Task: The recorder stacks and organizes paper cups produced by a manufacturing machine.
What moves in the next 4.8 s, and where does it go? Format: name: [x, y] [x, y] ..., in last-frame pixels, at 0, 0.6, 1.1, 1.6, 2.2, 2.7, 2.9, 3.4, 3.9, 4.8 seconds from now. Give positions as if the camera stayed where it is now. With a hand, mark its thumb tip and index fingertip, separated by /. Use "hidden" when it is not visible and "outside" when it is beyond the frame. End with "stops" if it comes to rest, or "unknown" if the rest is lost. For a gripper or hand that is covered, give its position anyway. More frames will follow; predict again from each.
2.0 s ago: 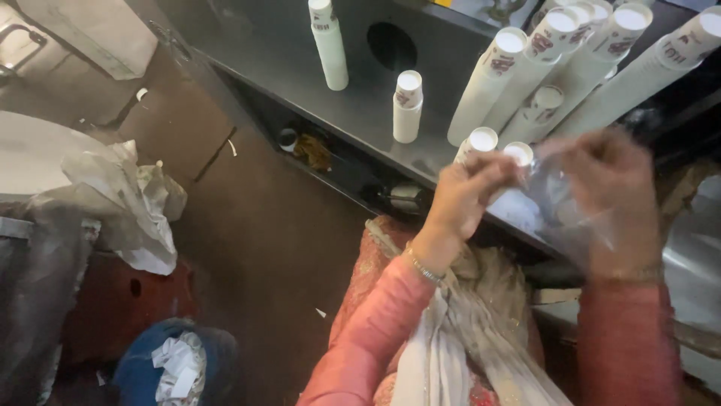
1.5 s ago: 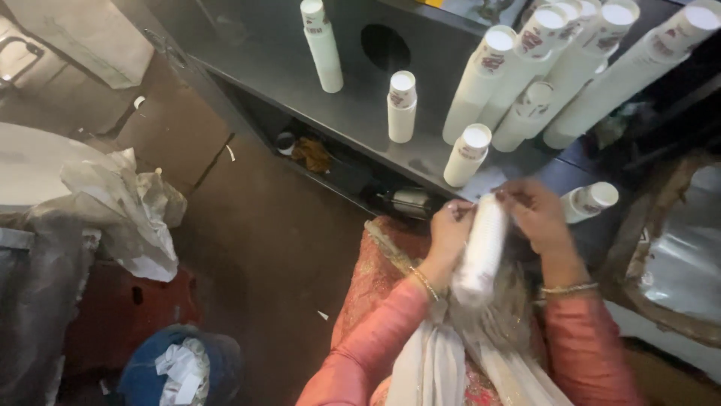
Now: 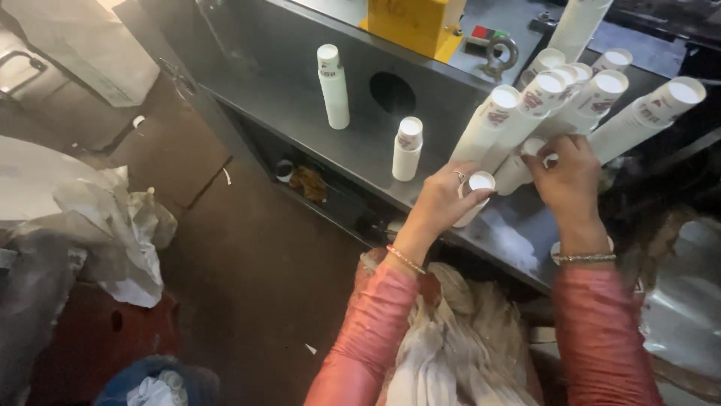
clear plastic sleeve: hidden hidden hidden [664, 339] [573, 336] [553, 336] [531, 341] [532, 294] [530, 235] [543, 357]
short paper cup stack: [518, 167] [501, 221] [501, 225] [505, 220] [505, 220] [505, 220] [505, 220] [505, 220] [500, 246] [544, 367]
left hand: [490, 189]/[478, 161] [490, 201]/[489, 174] [492, 204]/[491, 176] [446, 241]/[446, 218] [534, 277]/[540, 274] [534, 303]/[544, 287] [514, 290]/[519, 292] [509, 278]/[507, 270] [469, 245]/[470, 246] [553, 337]/[549, 317]
right hand: [525, 158]/[543, 156] [514, 222]/[531, 212] [514, 226]/[533, 216] [695, 299]/[694, 301] [607, 313]/[611, 319] [545, 318]/[543, 308] [551, 296]/[546, 305] [525, 249]/[528, 251] [504, 243]/[503, 231] [561, 369]/[556, 348]

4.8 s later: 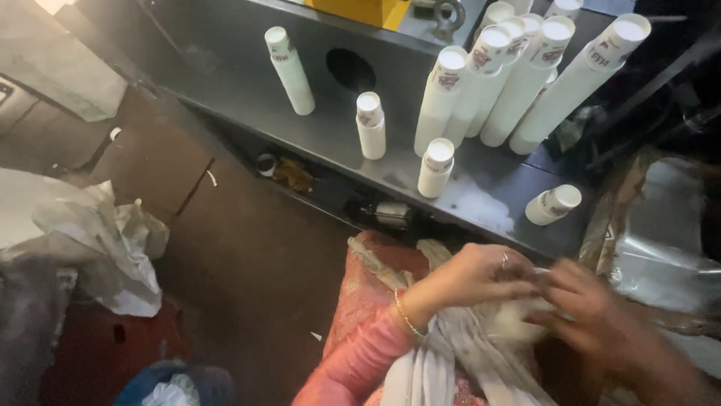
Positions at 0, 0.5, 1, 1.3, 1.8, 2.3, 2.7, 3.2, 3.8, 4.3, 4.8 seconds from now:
tall paper cup stack: [575, 88] [573, 83] [533, 168] [509, 177] [489, 163] [489, 162] [526, 149] [548, 202] [504, 191] [514, 182] [487, 196]
left hand: [525, 290]/[522, 272] [488, 229]/[489, 236] [511, 218]/[498, 184] [497, 229]/[486, 204] [458, 207]/[448, 209] [472, 200]/[471, 211] [476, 202]/[470, 222] [429, 199]/[424, 201] [481, 212]/[476, 223] [499, 208]/[494, 228] [462, 220]/[456, 220]
right hand: [539, 320]/[533, 301] [582, 106]/[602, 88] [517, 197]/[537, 166] [507, 207]/[516, 159] [479, 188]/[494, 158] [481, 190]/[495, 162] [519, 187]/[535, 161] [532, 223]/[560, 200] [512, 218]/[534, 187] [525, 201]/[551, 173] [535, 198]/[561, 178]

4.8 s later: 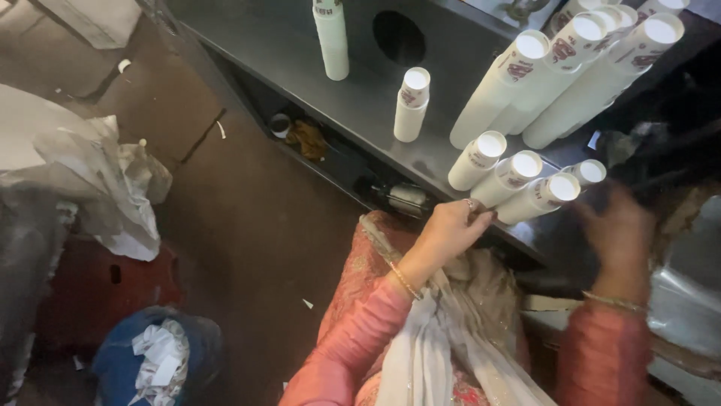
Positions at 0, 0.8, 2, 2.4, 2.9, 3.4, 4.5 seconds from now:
tall paper cup stack: [537, 198] [504, 246] [530, 263] [534, 267] [534, 270] [549, 271] [580, 281]
left hand: [495, 216]/[487, 215] [495, 268]/[481, 236] [496, 290]/[491, 247] [497, 292]/[488, 243] [497, 296]/[491, 247] [490, 296]/[490, 254] [490, 293]/[497, 248]
right hand: [569, 204]/[600, 188] [512, 271]/[513, 236] [536, 280]/[538, 246] [529, 280]/[547, 250] [523, 291]/[543, 255] [548, 279]/[567, 259] [546, 287]/[581, 274]

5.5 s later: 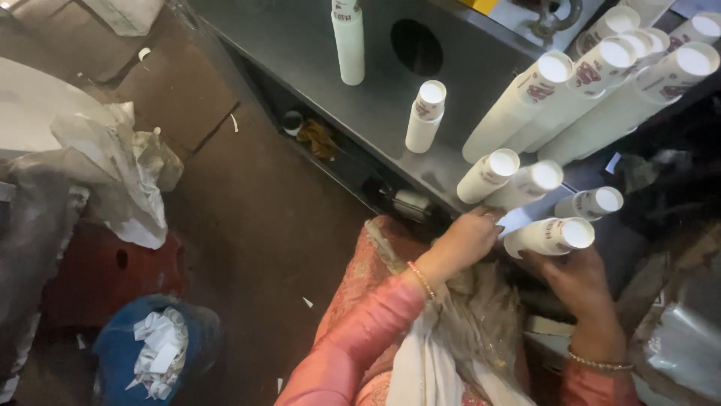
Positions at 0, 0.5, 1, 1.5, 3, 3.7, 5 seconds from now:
tall paper cup stack: [548, 237] [515, 200] [517, 204] [524, 200] stops
short paper cup stack: [524, 187] [541, 156] stops
medium paper cup stack: [349, 39] [349, 39] [349, 39] [357, 23] [564, 225] [558, 220] [576, 174]
tall paper cup stack: [627, 105] [627, 105] [627, 105] [627, 105] [627, 105] [627, 105] [663, 73]
left hand: [502, 231]/[506, 213] [478, 201]/[467, 178] [471, 208]/[475, 176] [371, 60]/[355, 52] [543, 237]/[533, 250] [541, 240]/[527, 252] [521, 239]/[517, 243]
right hand: [522, 256]/[541, 230] [498, 225]/[516, 201] [502, 233]/[515, 215] [546, 258]/[555, 238] [573, 239]/[604, 212] [624, 210]/[661, 196] [645, 78]/[695, 22]

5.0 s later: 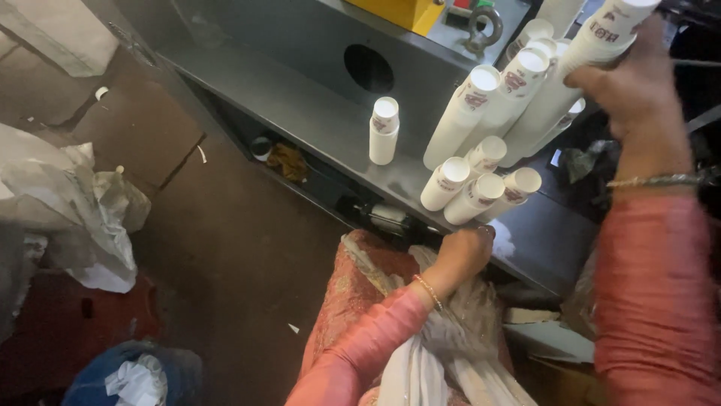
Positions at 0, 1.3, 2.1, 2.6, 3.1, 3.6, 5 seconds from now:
tall paper cup stack: [569, 79] [577, 198] [583, 204] [565, 246] [536, 214] [545, 213] [598, 201]
left hand: [487, 236]/[484, 241] [505, 230]/[497, 240] [506, 227]/[498, 237] [502, 249]/[496, 246] [488, 235]/[478, 238] [515, 232]/[505, 242] [524, 236]/[508, 232]
right hand: [565, 81]/[596, 31] [537, 220]/[554, 199] [552, 223]/[565, 208] [521, 264]/[536, 242] [509, 245]/[516, 219] [532, 232]/[551, 204] [580, 231]/[589, 201]

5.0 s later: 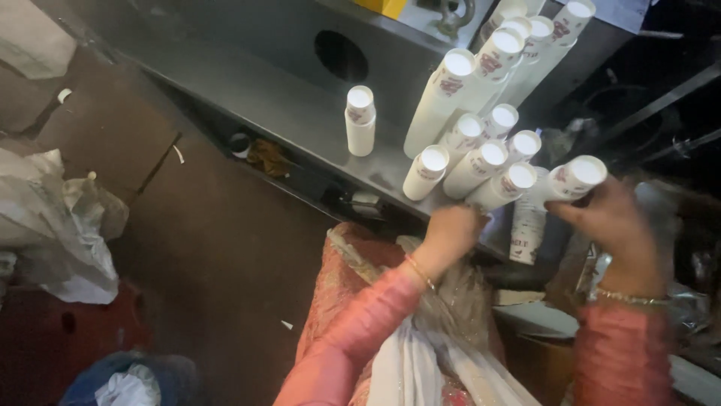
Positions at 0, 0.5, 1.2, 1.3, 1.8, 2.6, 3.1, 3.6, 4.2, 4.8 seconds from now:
tall paper cup stack: [567, 183] [496, 230] [466, 203] [461, 207] hidden hidden hidden hidden hidden hidden
short paper cup stack: [526, 226] [526, 226] [524, 215] [471, 206] [412, 198] [385, 201] [413, 244] [466, 252] [422, 260] [502, 234]
short paper cup stack: [360, 121] [360, 121] [360, 121] [360, 121] [360, 121] [360, 121] [360, 121] [371, 149] [465, 211] [470, 204]
left hand: [499, 220]/[484, 217] [501, 253]/[497, 216] [471, 226]/[465, 195] [471, 226]/[466, 195] [468, 219]/[451, 191] [463, 202]/[458, 207] [405, 172]/[394, 183] [383, 179]/[369, 161] [464, 234]/[447, 221] [459, 230]/[441, 230]
right hand: [552, 212]/[560, 182] [520, 246]/[524, 214] [503, 235]/[501, 198] [483, 220]/[491, 187] [483, 203]/[503, 167] [480, 198]/[495, 159] [511, 236]/[524, 199] [513, 251]/[524, 221] [510, 228]/[534, 191] [519, 230]/[549, 212]

